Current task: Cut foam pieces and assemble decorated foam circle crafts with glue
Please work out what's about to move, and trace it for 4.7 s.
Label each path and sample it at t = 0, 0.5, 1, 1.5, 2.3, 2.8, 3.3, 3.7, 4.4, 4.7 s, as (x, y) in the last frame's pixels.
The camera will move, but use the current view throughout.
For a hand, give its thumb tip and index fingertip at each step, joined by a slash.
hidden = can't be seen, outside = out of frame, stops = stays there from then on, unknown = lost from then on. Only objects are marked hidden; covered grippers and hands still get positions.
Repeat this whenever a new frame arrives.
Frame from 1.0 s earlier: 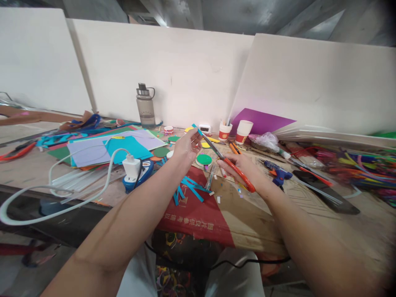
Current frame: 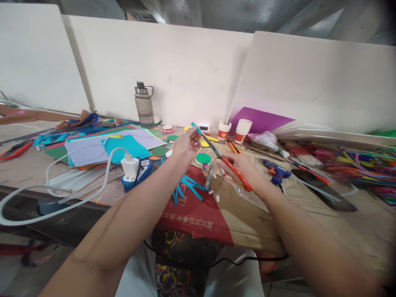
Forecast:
scissors with red and yellow handles: (225, 160) (225, 161) (223, 162) (224, 161) (223, 161) (223, 162) (223, 162) (229, 159) (237, 161) (235, 162)
short blue foam strip: (196, 128) (196, 128) (196, 127) (196, 127) (197, 127) (197, 128) (196, 127) (196, 126) (208, 141) (206, 146)
left hand: (197, 127)/(195, 129) (198, 125)/(194, 129) (197, 126)/(194, 129) (198, 127)/(196, 130) (197, 127)/(197, 130) (198, 127)/(196, 130) (197, 127)/(196, 130) (197, 125)/(196, 128) (208, 144)/(206, 142) (208, 146)/(207, 144)
right hand: (215, 161)/(223, 169) (215, 162)/(221, 169) (212, 164)/(219, 168) (213, 164)/(223, 170) (212, 164)/(224, 170) (211, 163)/(223, 170) (211, 164)/(223, 169) (219, 163)/(229, 169) (223, 166)/(224, 162) (222, 166)/(224, 167)

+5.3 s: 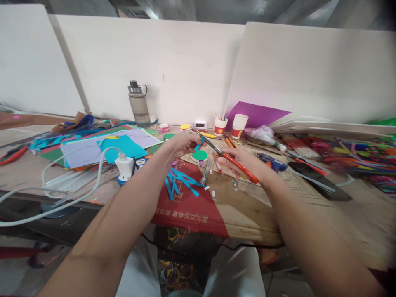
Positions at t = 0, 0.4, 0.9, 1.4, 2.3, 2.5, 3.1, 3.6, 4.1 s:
scissors with red and yellow handles: (226, 157) (228, 157) (230, 162) (234, 160) stops
short blue foam strip: (200, 143) (201, 142) (208, 139) (194, 133) hidden hidden (209, 168) stops
green and white foam circle with purple tabs: (199, 156) (199, 156) (199, 156) (199, 156) (201, 134) (220, 132) (222, 144) (226, 142) (223, 144)
left hand: (202, 143)/(202, 142) (200, 143)/(201, 142) (209, 145)/(205, 144) (195, 129)/(191, 131) (197, 128)/(194, 134) unknown
right hand: (215, 162)/(219, 165) (215, 162)/(223, 166) (228, 160)/(230, 161) (213, 157)/(218, 147) (193, 155)/(225, 101) (212, 143)/(233, 112) (218, 144)/(227, 134) (221, 142)/(230, 132) (217, 147)/(226, 134)

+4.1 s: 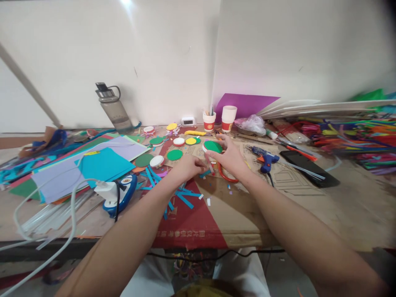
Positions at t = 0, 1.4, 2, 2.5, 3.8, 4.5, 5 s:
green and white foam circle with purple tabs: (212, 148) (198, 148) (196, 150) (197, 153) (189, 140) stops
blue hot glue gun: (265, 158) (265, 158) (262, 156) (282, 143) (232, 139) (231, 142) (230, 142)
left hand: (204, 170)/(206, 171) (203, 147)/(198, 145) (201, 148)/(197, 148) (202, 152)/(197, 153) (189, 146)/(190, 145) stops
right hand: (207, 152)/(215, 135) (218, 140)/(215, 138) (256, 161)/(270, 157) (273, 150)/(273, 148) (231, 152)/(230, 142) (229, 155)/(226, 143) (229, 155)/(225, 143)

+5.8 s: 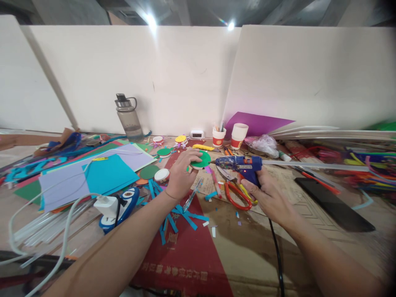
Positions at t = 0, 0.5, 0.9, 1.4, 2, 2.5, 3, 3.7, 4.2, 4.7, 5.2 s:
short blue foam strip: (211, 196) (211, 196) (211, 196) (211, 196) (211, 196) (209, 195) (210, 194) (233, 169) (235, 167) (234, 170) (220, 175)
green and white foam circle with purple tabs: (200, 160) (199, 160) (199, 157) (197, 156) (196, 156) (198, 157) (199, 158) (205, 163) (209, 168) (214, 175) (213, 175)
blue hot glue gun: (244, 166) (245, 166) (264, 155) (282, 175) (278, 182) stops
left hand: (197, 163)/(201, 163) (198, 163)/(201, 163) (195, 163)/(199, 159) (193, 161)/(196, 156) (192, 160)/(197, 154) (195, 162)/(200, 157) (198, 164)/(200, 157) (209, 168)/(204, 160) (214, 173)/(208, 165) (217, 181)/(212, 174) (213, 179)/(212, 174)
right hand: (243, 179)/(238, 164) (244, 180)/(241, 164) (260, 166)/(257, 163) (273, 176)/(278, 183) (215, 196)/(212, 195) (216, 195)/(215, 200) (218, 191)/(213, 197) (222, 173)/(229, 171) (227, 170)/(230, 170) (228, 172)/(225, 171) (225, 176)/(220, 175)

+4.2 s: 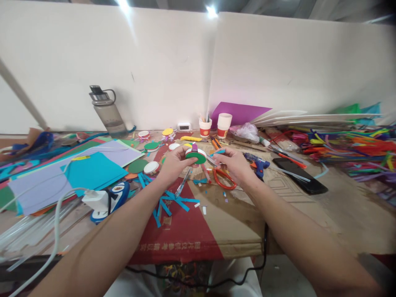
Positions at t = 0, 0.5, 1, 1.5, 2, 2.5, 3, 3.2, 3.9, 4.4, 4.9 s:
short blue foam strip: (219, 153) (217, 154) (205, 160) (203, 161) (211, 155) stops
green and white foam circle with purple tabs: (196, 157) (201, 162) (199, 162) (199, 162) (201, 164) stops
left hand: (200, 160)/(195, 154) (204, 166)/(199, 161) (200, 165)/(198, 161) (202, 166)/(198, 161) (206, 168)/(203, 161) (208, 168)/(204, 162) stops
right hand: (212, 156)/(215, 156) (213, 158)/(210, 157) (210, 161)/(205, 161) (210, 163)/(205, 164) (209, 161)/(206, 160) (209, 162)/(211, 166) stops

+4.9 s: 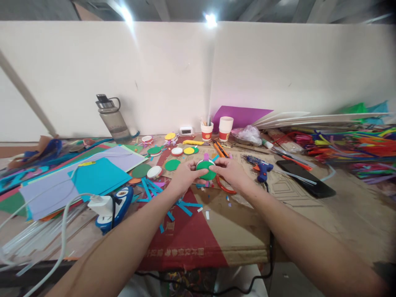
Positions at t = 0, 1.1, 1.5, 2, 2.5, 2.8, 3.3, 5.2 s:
short blue foam strip: (203, 186) (203, 186) (201, 186) (201, 184) (201, 182) (206, 173) (207, 174) (201, 187)
green and white foam circle with purple tabs: (206, 170) (192, 160) (193, 160) (194, 160) (194, 160) (194, 159) (194, 159) (193, 155)
blue hot glue gun: (262, 167) (262, 167) (262, 167) (262, 167) (262, 167) (262, 167) (262, 167) (240, 139)
left hand: (212, 171)/(207, 167) (197, 157)/(192, 155) (199, 159)/(194, 157) (200, 159)/(194, 157) (199, 159)/(195, 156) (198, 158)/(194, 155) (199, 158)/(194, 156) (188, 161)/(195, 155)
right hand: (210, 167)/(211, 171) (205, 180)/(204, 180) (205, 187)/(203, 188) (207, 185)/(204, 188) (206, 184)/(202, 184) (209, 176)/(209, 180) (210, 177)/(213, 183) (233, 153)/(238, 147)

